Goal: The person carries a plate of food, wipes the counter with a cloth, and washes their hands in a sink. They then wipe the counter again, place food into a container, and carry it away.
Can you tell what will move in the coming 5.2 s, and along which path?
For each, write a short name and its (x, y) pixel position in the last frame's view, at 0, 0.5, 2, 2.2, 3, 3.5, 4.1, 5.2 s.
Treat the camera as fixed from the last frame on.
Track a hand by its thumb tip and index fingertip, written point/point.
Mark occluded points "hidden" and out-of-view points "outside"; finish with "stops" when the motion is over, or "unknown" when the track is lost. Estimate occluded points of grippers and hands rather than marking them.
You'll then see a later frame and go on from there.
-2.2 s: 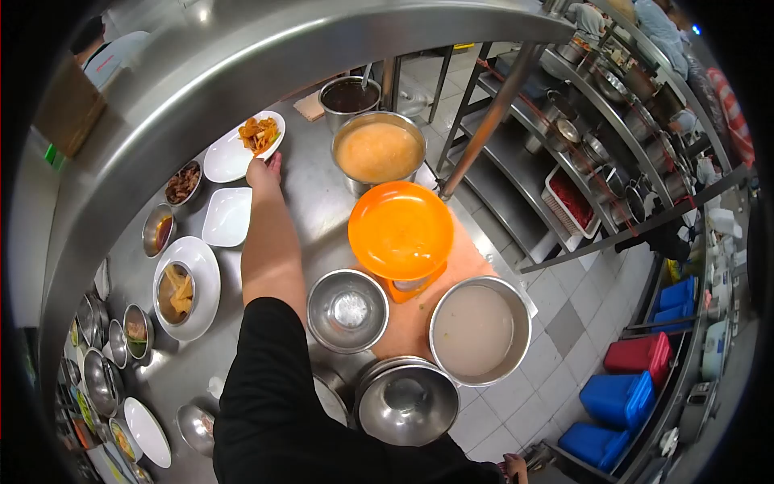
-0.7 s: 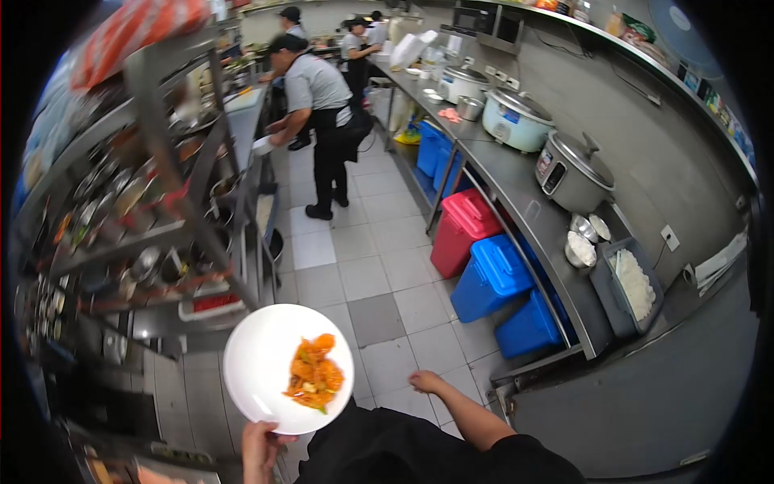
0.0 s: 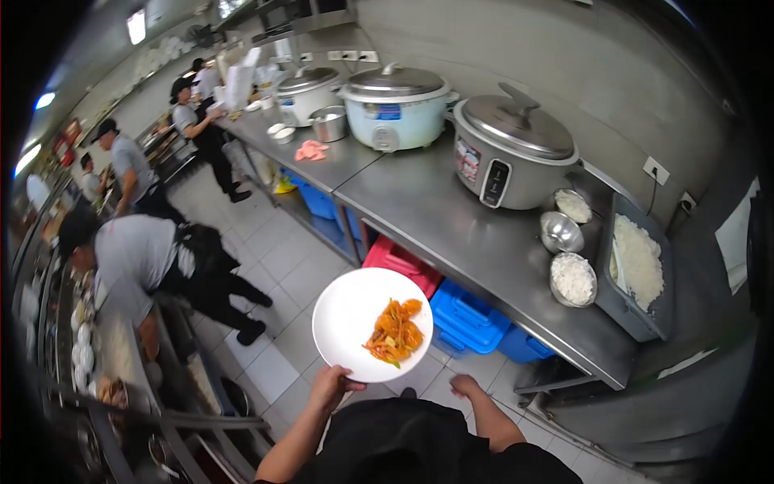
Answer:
white plate with orange stir-fry: (373, 324) (401, 196) hidden hidden hidden hidden hidden hidden
left hand: (347, 368)/(355, 360) (379, 214)/(387, 217) (586, 483)/(583, 478) outside unknown
right hand: (448, 380)/(452, 388) (463, 408)/(462, 411) outside outside outside unknown

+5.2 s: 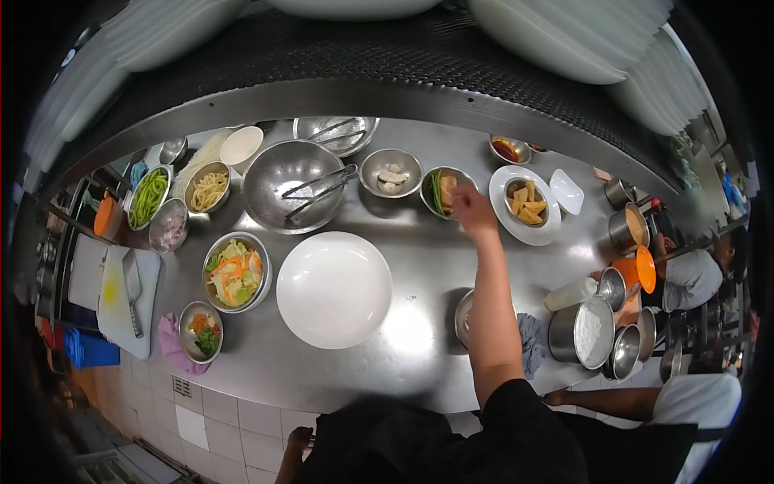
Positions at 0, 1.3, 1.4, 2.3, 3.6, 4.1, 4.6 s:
empty small steel bowl: (173, 150) (173, 150) (173, 150) hidden (322, 409) (389, 413) (641, 325)
steel bowl of greens and sliced meat: (446, 192) (449, 143) stops
left hand: (315, 430)/(315, 429) (267, 422)/(273, 426) (232, 422)/(239, 423) (175, 150)/(170, 141) (291, 423)/(297, 424) (286, 380)/(288, 362) (362, 367)/(366, 354)
right hand: (454, 193)/(455, 190) (429, 160)/(434, 158) (431, 170)/(437, 165) (346, 378)/(360, 371) (361, 420)/(360, 418) (417, 415)/(416, 421) (613, 322)/(605, 323)

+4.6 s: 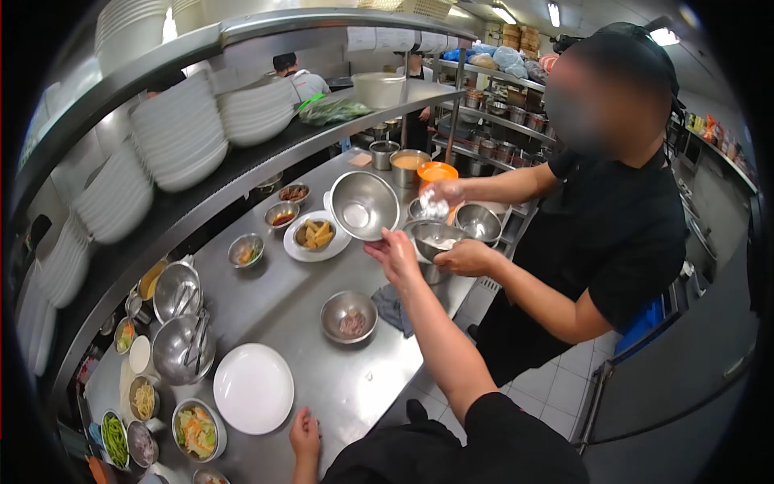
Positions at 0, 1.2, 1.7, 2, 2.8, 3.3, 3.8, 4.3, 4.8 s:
empty small steel bowl: (364, 206) (231, 282) stops
left hand: (313, 417)/(308, 407) (296, 414)/(294, 413) (300, 415)/(301, 417) (301, 413)/(303, 415) (296, 413)/(300, 415) (295, 415)/(298, 416) (296, 414)/(299, 416) (299, 413)/(300, 417) (301, 410)/(299, 412)
right hand: (385, 225)/(385, 231) (390, 294)/(388, 292) (387, 325)/(385, 322) (387, 324)/(385, 322) (386, 327)/(384, 324) (385, 326)/(384, 323) (387, 327)/(382, 323) (385, 328)/(381, 325) (379, 330)/(379, 331)

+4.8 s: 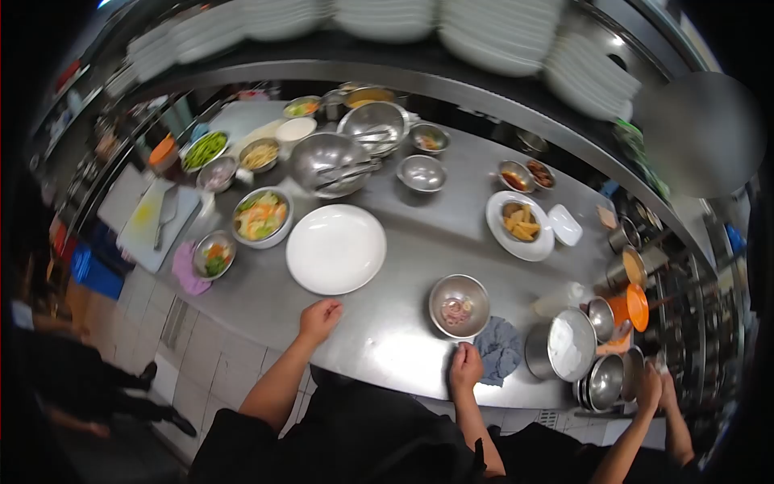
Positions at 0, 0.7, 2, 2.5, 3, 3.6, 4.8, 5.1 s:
gray-blue cloth: (497, 350) (497, 350) (429, 358) (326, 341) (340, 332) (231, 260) (339, 328) (335, 329)
steel bowl of chopped herbs and carrot: (214, 255) (214, 255) (214, 255) (214, 255) (214, 255) (173, 260) (223, 261) (223, 261)
left hand: (340, 306)/(337, 304) (340, 311)/(340, 309) (318, 316)/(322, 318) (295, 324)/(300, 325) (180, 266)/(191, 270) (163, 266)/(167, 261) (221, 170)/(224, 157) (224, 138)/(223, 138)
right hand: (462, 344)/(461, 343) (464, 340)/(464, 345) (415, 359)/(432, 346) (337, 360)/(328, 341) (325, 351)/(329, 328) (218, 262)/(217, 246) (320, 322)/(324, 307) (316, 324)/(322, 305)

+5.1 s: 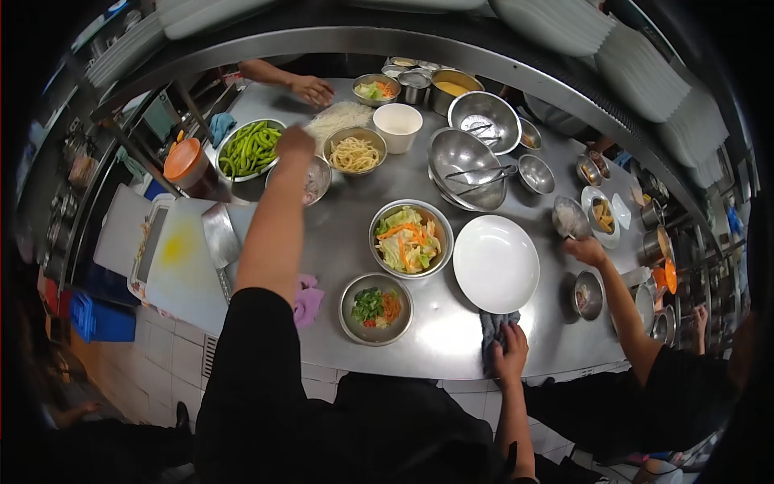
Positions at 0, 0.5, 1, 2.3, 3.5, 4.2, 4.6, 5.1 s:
empty small steel bowl: (536, 174) (536, 174) (536, 174) (544, 247) (650, 286) stops
steel bowl of floured raw meat: (308, 179) (325, 179) (548, 231) (559, 191) stops
small white square dish: (620, 211) (620, 211) (620, 211) (620, 211) (620, 211) (620, 211) (619, 203) (617, 195)
left hand: (308, 131)/(300, 131) (297, 174)/(297, 167) (540, 209)/(538, 208) (556, 243)/(553, 246) (580, 310)/(576, 313) (543, 375)/(538, 383) unknown
right hand: (501, 344)/(507, 325) (521, 339)/(522, 330) (568, 347)/(566, 342) (592, 317)/(588, 311) (675, 305)/(673, 305) (657, 230)/(659, 223) unknown

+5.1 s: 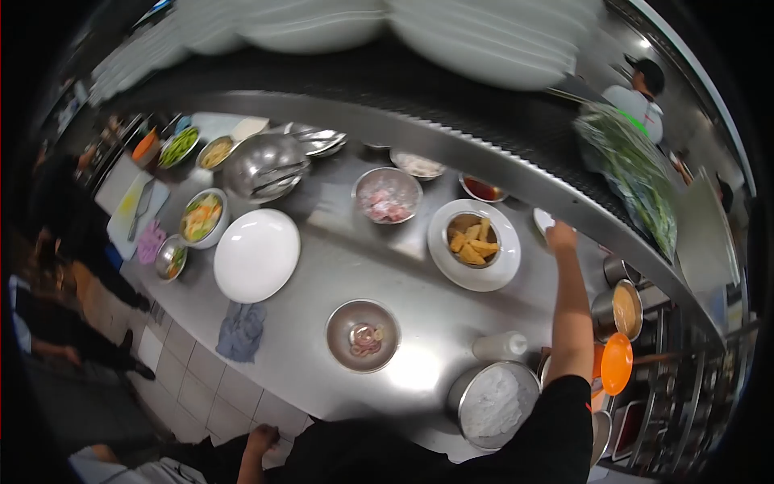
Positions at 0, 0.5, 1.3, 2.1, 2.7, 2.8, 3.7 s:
gray-blue cloth: (241, 330) (241, 330) (293, 309) (144, 227) (192, 175) (185, 181) (223, 341)
left hand: (275, 425)/(274, 433) (270, 426)/(271, 434) (214, 416)/(215, 419) (135, 262)/(135, 257) (141, 261)/(142, 254) (137, 261)/(137, 256) (142, 259)/(144, 253)
right hand: (553, 223)/(557, 213) (387, 339)/(383, 310) (286, 301)/(288, 293) (140, 225)/(141, 215) (190, 175)/(194, 163) (182, 186)/(184, 174) (229, 346)/(232, 339)

